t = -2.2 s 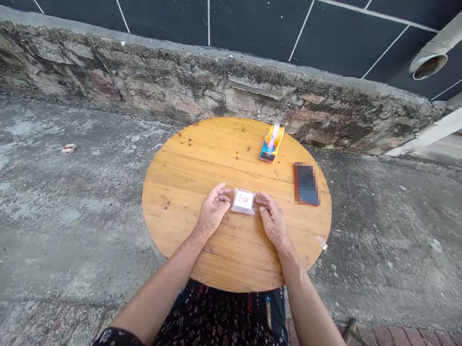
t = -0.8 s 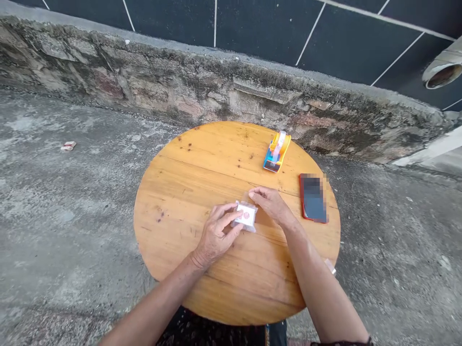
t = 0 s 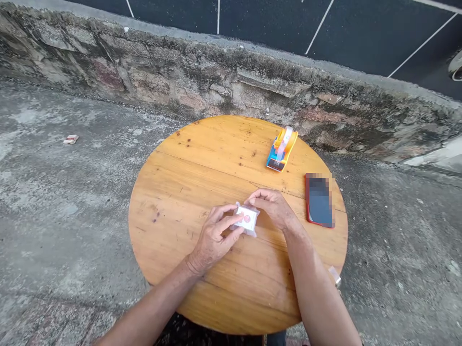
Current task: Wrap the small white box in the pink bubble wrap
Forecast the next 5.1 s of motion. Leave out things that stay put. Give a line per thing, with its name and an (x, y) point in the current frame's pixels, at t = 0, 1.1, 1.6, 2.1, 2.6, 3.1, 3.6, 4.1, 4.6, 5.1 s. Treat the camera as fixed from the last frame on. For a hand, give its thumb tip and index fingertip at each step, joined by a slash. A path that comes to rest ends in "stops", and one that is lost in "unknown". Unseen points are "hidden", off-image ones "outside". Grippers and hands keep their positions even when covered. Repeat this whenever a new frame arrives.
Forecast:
left hand: (240, 227)/(246, 217) (241, 228)/(247, 218) (241, 226)/(247, 217) (241, 227)/(247, 217) (241, 226)/(247, 216) (241, 227)/(247, 216) (241, 227)/(247, 216) (241, 228)/(246, 216) (242, 229)/(247, 217) (240, 231)/(237, 205)
right hand: (250, 200)/(250, 204) (249, 209)/(245, 212) (251, 210)/(244, 213) (250, 210)/(241, 213) (251, 211)/(241, 212) (260, 204)/(251, 203) (261, 208)/(255, 213) (265, 205)/(256, 204) stops

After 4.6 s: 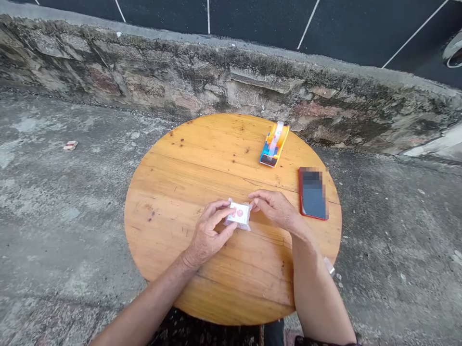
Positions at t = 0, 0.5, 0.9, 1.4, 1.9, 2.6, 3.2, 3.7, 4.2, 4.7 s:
left hand: (233, 223)/(237, 211) (231, 225)/(228, 199) (225, 225)/(223, 197) (218, 218)/(216, 194) (209, 209)/(212, 192) (210, 211)/(214, 194) (208, 208)/(211, 192) (208, 212)/(212, 197) (224, 200)/(227, 194) (226, 222)/(232, 202)
right hand: (257, 200)/(247, 199) (256, 199)/(247, 199) (258, 194)/(250, 193) (259, 191)/(253, 189) (261, 187)/(256, 185) (261, 199)/(257, 194) (260, 200)/(257, 195) (260, 201)/(257, 196) (256, 200)/(254, 196) (242, 191)/(241, 189)

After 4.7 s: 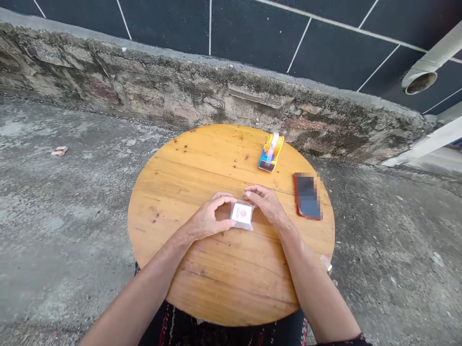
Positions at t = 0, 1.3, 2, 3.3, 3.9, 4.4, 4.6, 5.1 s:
right hand: (246, 193)/(244, 192) (246, 199)/(247, 201) (246, 203)/(246, 206) (248, 208)/(244, 209) (248, 208)/(242, 209) (247, 208)/(243, 209) (249, 206)/(245, 205) (252, 205)/(245, 202)

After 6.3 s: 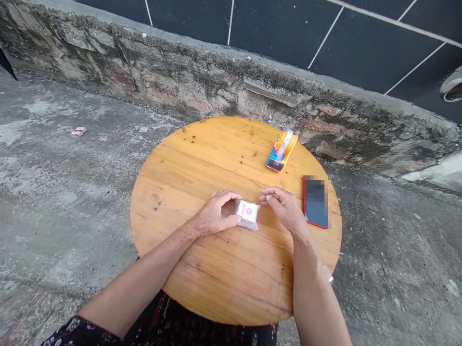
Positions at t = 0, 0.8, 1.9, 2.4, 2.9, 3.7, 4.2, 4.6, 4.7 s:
small white box: (247, 212) (247, 212) (247, 212) (247, 212) (246, 212) (240, 210) stops
pink bubble wrap: (247, 214) (246, 214) (246, 214) (246, 214) (245, 214) (238, 211) stops
left hand: (238, 219)/(243, 200) (197, 173)/(209, 173) (201, 175)/(214, 174) (200, 176)/(213, 174) (217, 185)/(223, 181) (226, 192)/(229, 186) (228, 195)/(231, 191) stops
right hand: (266, 197)/(261, 195) (264, 197)/(259, 195) (265, 194)/(262, 193) (264, 201)/(260, 195) (250, 231)/(250, 192) (242, 226)/(246, 189) (255, 202)/(253, 203) (251, 202)/(249, 199) (249, 203)/(247, 199)

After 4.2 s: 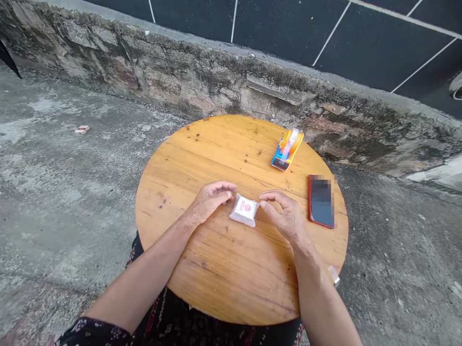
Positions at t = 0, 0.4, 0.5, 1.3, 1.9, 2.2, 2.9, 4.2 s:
left hand: (235, 194)/(237, 190) (235, 195)/(239, 191) (235, 195)/(239, 191) (233, 194)/(238, 190) (235, 194)/(240, 191) (235, 194)/(239, 191) (237, 196)/(239, 192) (240, 202)/(241, 200)
right hand: (262, 202)/(260, 202) (257, 201)/(255, 198) (255, 202)/(253, 198) (253, 203)/(252, 198) (247, 203)/(247, 199) (247, 202)/(247, 198) (248, 198)/(246, 201) (251, 195)/(247, 200)

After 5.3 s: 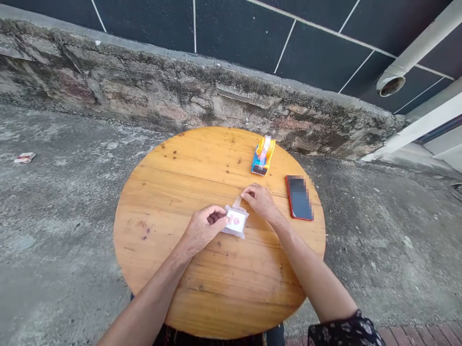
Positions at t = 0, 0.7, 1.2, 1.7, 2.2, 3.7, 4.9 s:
small white box: (235, 221) (234, 220) (231, 233) (230, 247) (225, 260) (236, 239) (236, 239)
pink bubble wrap: (235, 222) (234, 221) (232, 228) (232, 237) (229, 246) (243, 232) (248, 230)
left hand: (228, 219)/(226, 217) (227, 217)/(227, 209) (226, 212)/(226, 215) (228, 221)/(228, 217) (229, 227)/(230, 226) (239, 207)/(235, 212) (249, 224)/(234, 221)
right hand: (244, 194)/(244, 198) (240, 235)/(241, 209) (238, 247)/(235, 229) (233, 269)/(231, 256) (229, 281)/(224, 265) (260, 219)/(260, 226) (265, 233)/(261, 235)

